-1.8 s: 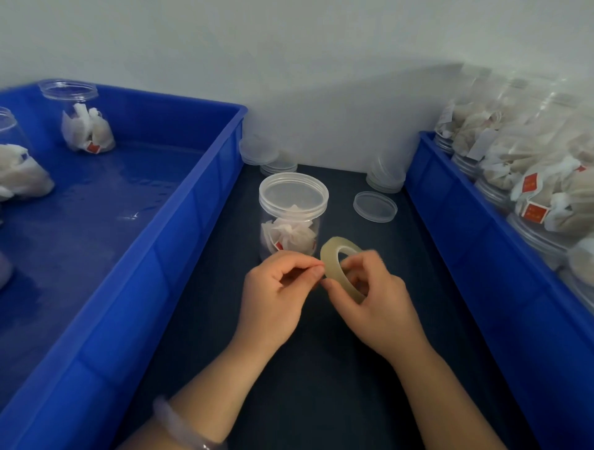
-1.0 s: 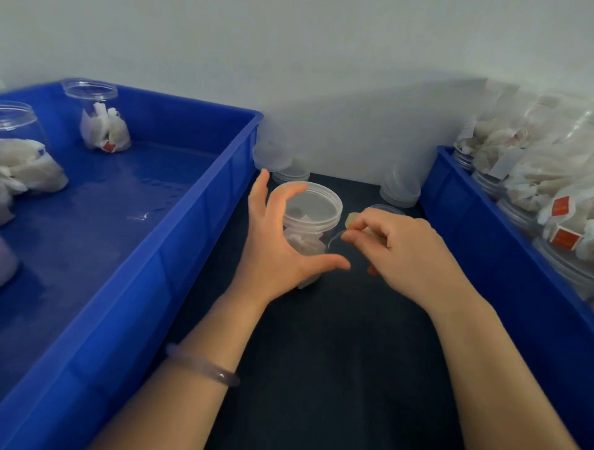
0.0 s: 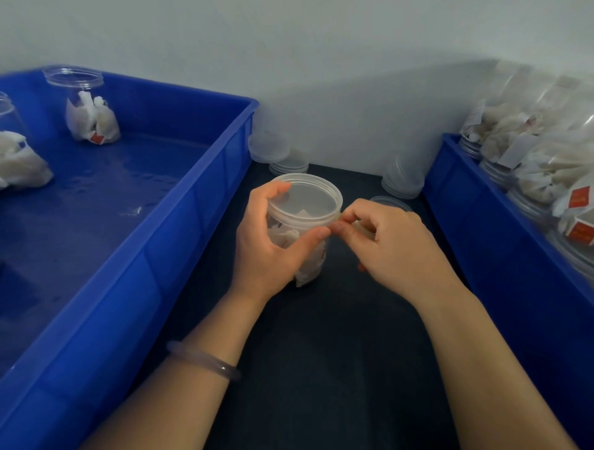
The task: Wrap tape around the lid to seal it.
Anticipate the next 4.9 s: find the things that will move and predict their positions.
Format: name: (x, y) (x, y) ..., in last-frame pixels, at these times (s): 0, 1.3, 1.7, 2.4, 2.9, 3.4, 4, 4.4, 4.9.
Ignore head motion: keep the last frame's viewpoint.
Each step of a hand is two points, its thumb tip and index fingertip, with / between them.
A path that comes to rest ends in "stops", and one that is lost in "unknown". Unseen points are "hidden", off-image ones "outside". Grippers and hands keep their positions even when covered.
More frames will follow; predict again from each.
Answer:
clear lidded jar of tea bags: (302, 229) (306, 281) (307, 266) (303, 268) (309, 280) (299, 264) (297, 272) (302, 283) (299, 262)
roll of clear yellowish tape: hidden (380, 251) (393, 244) (396, 258) (398, 269) (377, 251) (374, 254) (380, 256) (372, 268)
left hand: (326, 226)/(290, 183) (314, 234)/(303, 202) (344, 261)/(297, 182) (324, 252)/(275, 174) (316, 257)/(297, 208) (335, 262)/(291, 187) (322, 245)/(304, 207) (325, 259)/(313, 213) (339, 260)/(282, 181)
right hand: (331, 217)/(338, 231) (316, 233)/(336, 233) (339, 238)/(340, 229) (335, 241)/(333, 235) (340, 244)/(326, 235) (317, 249)/(305, 221) (354, 252)/(330, 208) (335, 263)/(313, 224) (320, 267)/(311, 211)

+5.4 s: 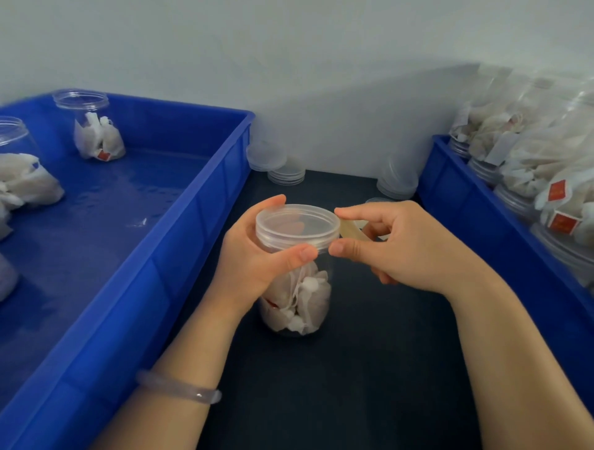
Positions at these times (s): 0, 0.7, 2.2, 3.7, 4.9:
roll of clear yellowish tape: (366, 243) (372, 245) (385, 265) (363, 244) (358, 245)
left hand: (314, 253)/(286, 197) (313, 244)/(281, 194) (325, 254)/(288, 193) (318, 262)/(292, 199) (337, 284)/(346, 216)
right hand: (336, 246)/(322, 201) (323, 238)/(310, 214) (320, 267)/(307, 220) (326, 251)/(315, 222) (317, 258)/(317, 224)

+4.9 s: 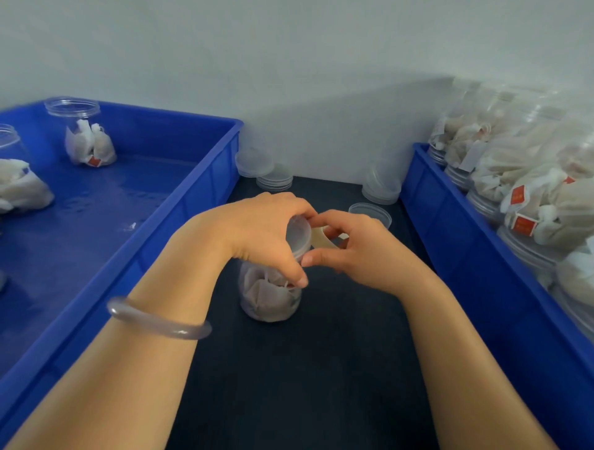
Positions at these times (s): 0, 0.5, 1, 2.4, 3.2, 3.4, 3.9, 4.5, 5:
clear lidded jar of tea bags: (273, 271) (273, 270) (273, 244) (273, 245) (270, 247) (269, 248) (274, 252) (275, 255) (277, 269)
roll of clear yellowish tape: (334, 246) (335, 244) (354, 263) (348, 277) stops
left hand: (314, 282)/(325, 219) (304, 264)/(307, 230) (300, 217)/(295, 205) (236, 201)/(266, 203) (238, 202)/(270, 206) (237, 202)/(271, 207) (243, 206)/(280, 212) (248, 191)/(273, 194) (259, 186)/(288, 192)
right hand: (295, 258)/(297, 226) (309, 271)/(311, 212) (315, 275)/(312, 213) (310, 236)/(300, 234) (304, 233)/(304, 232) (299, 237)/(304, 230) (310, 232)/(297, 216) (321, 181)/(286, 193) (314, 192)/(289, 201)

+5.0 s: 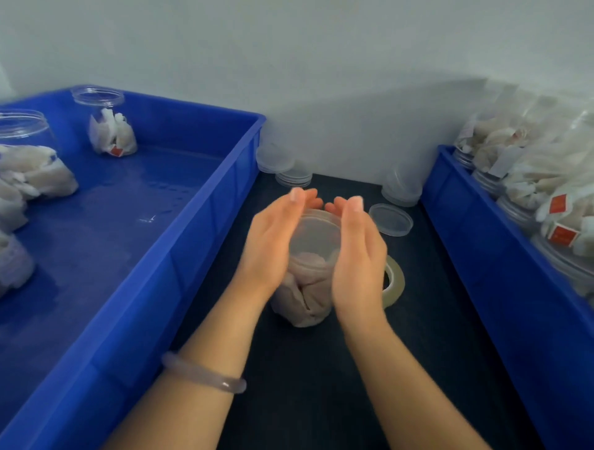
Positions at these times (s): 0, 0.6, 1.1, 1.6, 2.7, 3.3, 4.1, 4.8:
clear lidded jar of tea bags: (308, 268) (310, 265) (317, 268) (324, 272) (320, 271) hidden outside hidden
left hand: (295, 184)/(319, 191) (278, 183)/(297, 192) (312, 201)/(314, 203) (303, 212)/(322, 201) (307, 208)/(328, 207) unknown
right hand: (351, 192)/(322, 200) (370, 196)/(347, 217) (348, 211)/(340, 204) (357, 212)/(340, 214) (359, 227)/(340, 220) unknown

